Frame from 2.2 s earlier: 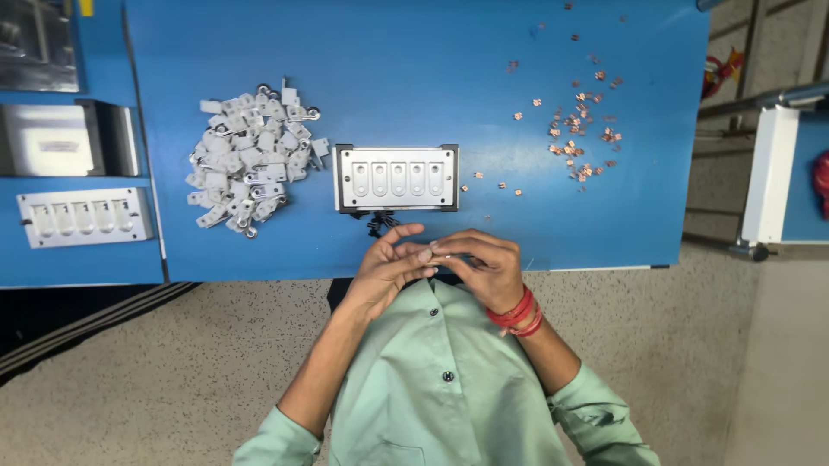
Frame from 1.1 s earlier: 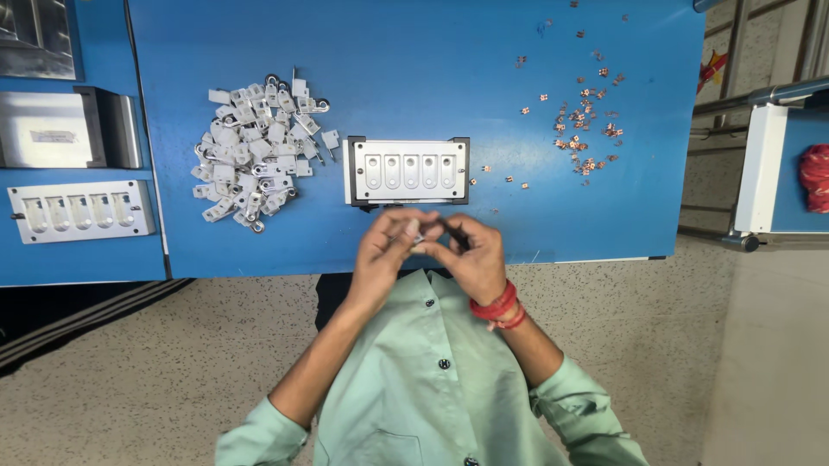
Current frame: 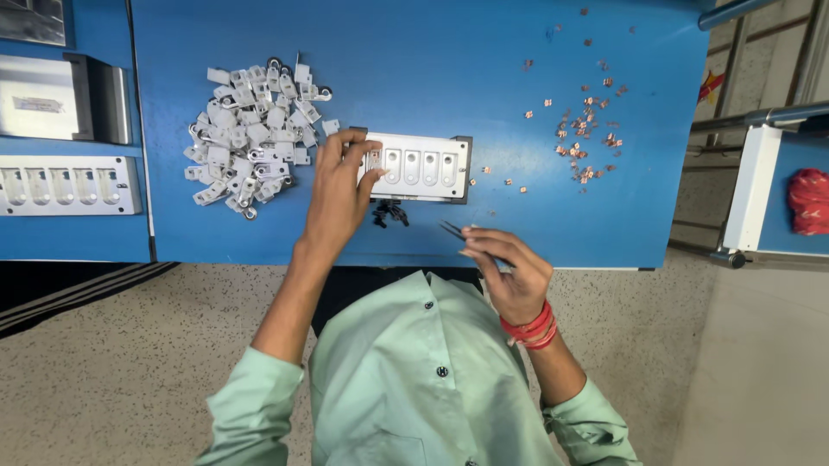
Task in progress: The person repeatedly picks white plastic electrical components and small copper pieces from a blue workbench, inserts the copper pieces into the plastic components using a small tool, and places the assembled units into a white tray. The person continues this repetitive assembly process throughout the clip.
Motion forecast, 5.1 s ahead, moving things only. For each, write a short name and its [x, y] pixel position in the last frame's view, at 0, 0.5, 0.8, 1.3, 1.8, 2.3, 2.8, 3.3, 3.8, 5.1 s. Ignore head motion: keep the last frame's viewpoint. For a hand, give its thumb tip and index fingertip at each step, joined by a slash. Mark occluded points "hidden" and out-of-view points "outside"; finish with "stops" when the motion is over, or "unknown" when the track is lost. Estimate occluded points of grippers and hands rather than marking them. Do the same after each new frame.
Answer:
black tweezers: [461, 236] [516, 221] [491, 230] [444, 254] [439, 247] [472, 236] [460, 240] [461, 266] [477, 249] [472, 241]
white plastic component: [330, 127] [330, 127] [330, 127] [330, 127] [330, 127] [329, 140] [419, 244] [422, 237] [391, 164] [392, 165]
small copper piece: [473, 181] [473, 181] [473, 181] [473, 181] [473, 181] [473, 181] [473, 181] [473, 181] [473, 181] [449, 235]
left hand: [381, 175]/[375, 146] [381, 242]/[386, 226] [372, 232]/[369, 216] [380, 234]/[385, 226] [371, 204]/[377, 201] [332, 152]/[330, 129] [426, 256]/[433, 228] [426, 249]/[436, 225] [404, 177]/[392, 152] [419, 230]/[428, 222]
right hand: [470, 249]/[473, 241] [490, 218]/[502, 204] [473, 226]/[479, 216] [428, 253]/[423, 238] [423, 249]/[424, 223] [442, 246]/[446, 222] [429, 245]/[440, 237] [452, 271]/[452, 262] [471, 254]/[477, 244] [447, 245]/[453, 231]

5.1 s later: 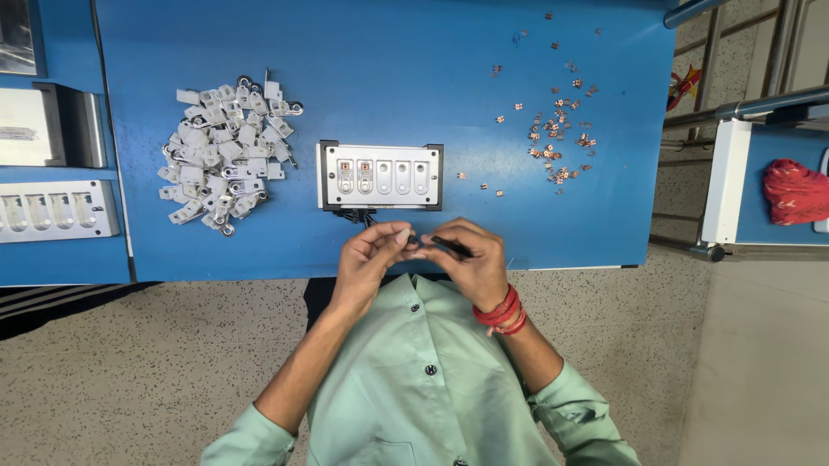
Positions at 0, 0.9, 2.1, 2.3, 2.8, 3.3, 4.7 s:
black tweezers: [449, 246] [431, 249] [427, 245] [442, 269] [441, 246] [491, 222] [398, 276]
white plastic component: hidden hidden [389, 245] [394, 244] [383, 185] [383, 177] [383, 177]
small copper piece: [425, 241] hidden hidden hidden hidden [384, 167] [384, 167]
left hand: [398, 238]/[407, 229] [273, 175]/[257, 154] [398, 250]/[401, 226] [402, 247]/[406, 223] [389, 206]/[383, 182] [381, 239]/[379, 224] [367, 282]/[370, 237]
right hand: [425, 251]/[430, 237] [408, 257]/[411, 242] [420, 253]/[418, 240] [444, 273]/[439, 267] [444, 256]/[447, 250] [475, 215]/[474, 210] [384, 283]/[376, 270]

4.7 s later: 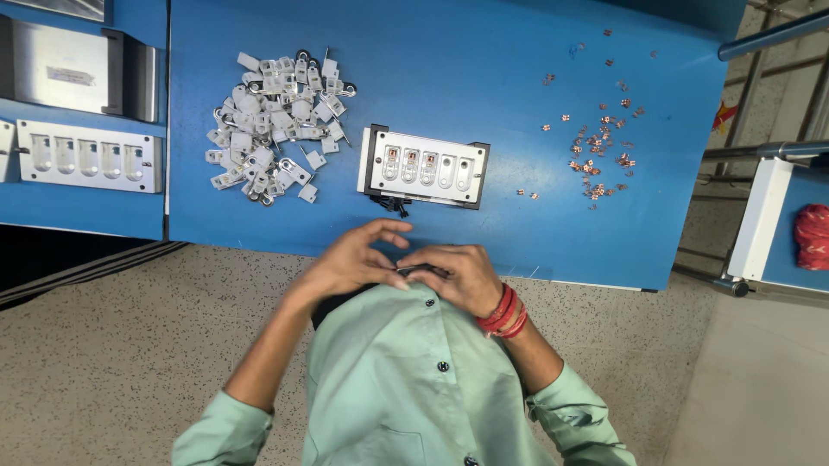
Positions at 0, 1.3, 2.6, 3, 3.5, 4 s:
black tweezers: [427, 269] [469, 269] [488, 267] [485, 258] [488, 258] [467, 251]
white plastic component: hidden [420, 242] [430, 229] [439, 230] [429, 230] [426, 225]
left hand: [392, 272]/[401, 227] [428, 249]/[435, 227] [428, 238]/[447, 221] [436, 236]/[455, 219] [445, 238]/[447, 218] [433, 232]/[444, 211]
right hand: [413, 275]/[407, 261] [472, 279]/[470, 271] [474, 269]/[479, 259] [476, 264]/[478, 252] [479, 260]/[481, 249] [459, 255]/[457, 244]

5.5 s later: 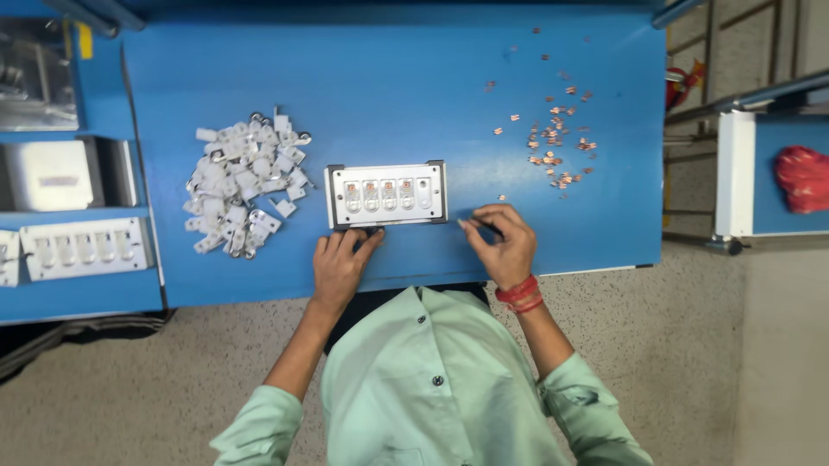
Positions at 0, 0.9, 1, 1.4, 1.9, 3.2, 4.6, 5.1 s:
black tweezers: [486, 227] [430, 273] [423, 273] [427, 265] [449, 244] [453, 231] [501, 224] [471, 236]
white five-slot tray: [387, 194] [387, 194] [387, 194] [387, 194] [387, 194] [387, 194] [24, 171] [48, 166]
white plastic component: [352, 197] [352, 197] [352, 197] [352, 197] [352, 197] [352, 197] outside hidden
white plastic component: [370, 195] [370, 195] [370, 195] [370, 195] [370, 195] [370, 195] outside hidden
white plastic component: [389, 194] [389, 194] [389, 194] [389, 194] [389, 194] [389, 194] outside hidden
white plastic component: [407, 194] [407, 194] [407, 194] [407, 194] [407, 194] [407, 194] [40, 173] hidden
white plastic component: hidden hidden hidden hidden [411, 256] [432, 229] [74, 168] hidden
left hand: [377, 246]/[379, 230] [397, 269]/[399, 250] [384, 263]/[386, 247] [303, 219]/[287, 198] [416, 264]/[413, 244] [412, 252]/[412, 226] [6, 181]/[1, 167] [108, 243]/[65, 289]
right hand: [464, 223]/[473, 219] [410, 273]/[406, 258] [403, 278]/[403, 264] [406, 283]/[412, 266] [417, 260]/[430, 248] [430, 239]/[433, 215] [480, 223]/[484, 202] [450, 235]/[451, 218]

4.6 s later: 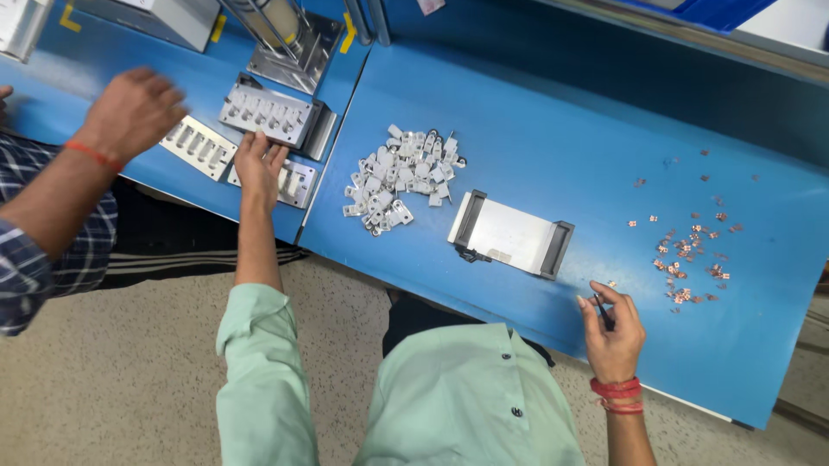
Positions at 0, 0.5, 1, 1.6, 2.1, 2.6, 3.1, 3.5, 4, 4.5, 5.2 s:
black tweezers: [604, 312] [567, 310] [579, 316] [576, 329] [612, 297] [560, 314] [515, 322] [512, 323] [528, 316] [530, 320] [547, 317]
white five-slot tray: [278, 179] [271, 183] [321, 277] [499, 238] [511, 237] stops
white plastic component: hidden hidden hidden hidden hidden hidden hidden hidden [421, 231] [494, 302] [497, 298]
small copper piece: [611, 283] [611, 283] [611, 283] [611, 283] [595, 283] [538, 303] hidden hidden hidden hidden hidden
left hand: [259, 116]/[257, 106] [282, 184]/[234, 204] [330, 291]/[323, 265] [504, 259]/[508, 249] [446, 245]/[448, 224] [466, 271]/[463, 256] [480, 306]/[485, 300] [480, 318]/[483, 317] [423, 232]/[431, 223] [500, 312]/[515, 289] [503, 308]/[515, 292]
right hand: [582, 302]/[593, 285] [546, 301]/[554, 285] [561, 308]/[566, 294] [562, 317]/[569, 309] [591, 284]/[603, 285] [538, 305]/[544, 300] [501, 316]/[506, 306] [492, 324]/[499, 307] [509, 316]/[513, 306] [496, 317]/[509, 308] [537, 319]/[538, 310]

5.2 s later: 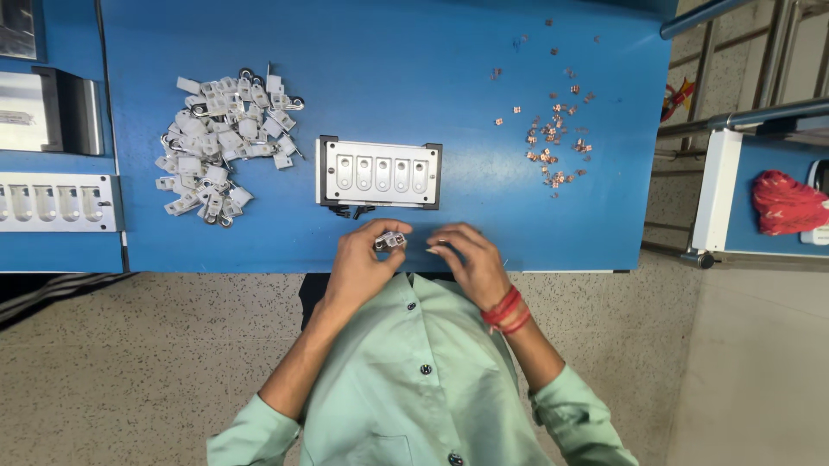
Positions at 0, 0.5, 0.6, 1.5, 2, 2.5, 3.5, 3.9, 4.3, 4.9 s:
black tweezers: [444, 245] [421, 262] [420, 261] [488, 212] [509, 124] [466, 227] [425, 253] [422, 254] [420, 256] [424, 251]
white plastic component: [391, 241] [384, 240] [383, 238] [346, 169] stops
left hand: [400, 250]/[407, 229] [392, 252]/[400, 225] [388, 247]/[397, 219] [346, 217]/[316, 204] [335, 220]/[320, 207] [363, 237]/[351, 225] [392, 250]/[398, 250] [258, 166]/[269, 133] [268, 185]/[260, 160] [330, 219]/[324, 210]
right hand: [435, 249]/[433, 241] [412, 268]/[411, 257] [409, 265]/[408, 254] [472, 209]/[477, 203] [488, 115]/[504, 111] [444, 224]/[446, 216] [401, 261]/[399, 248] [412, 257]/[407, 249] [399, 262]/[401, 251] [395, 258]/[402, 248]

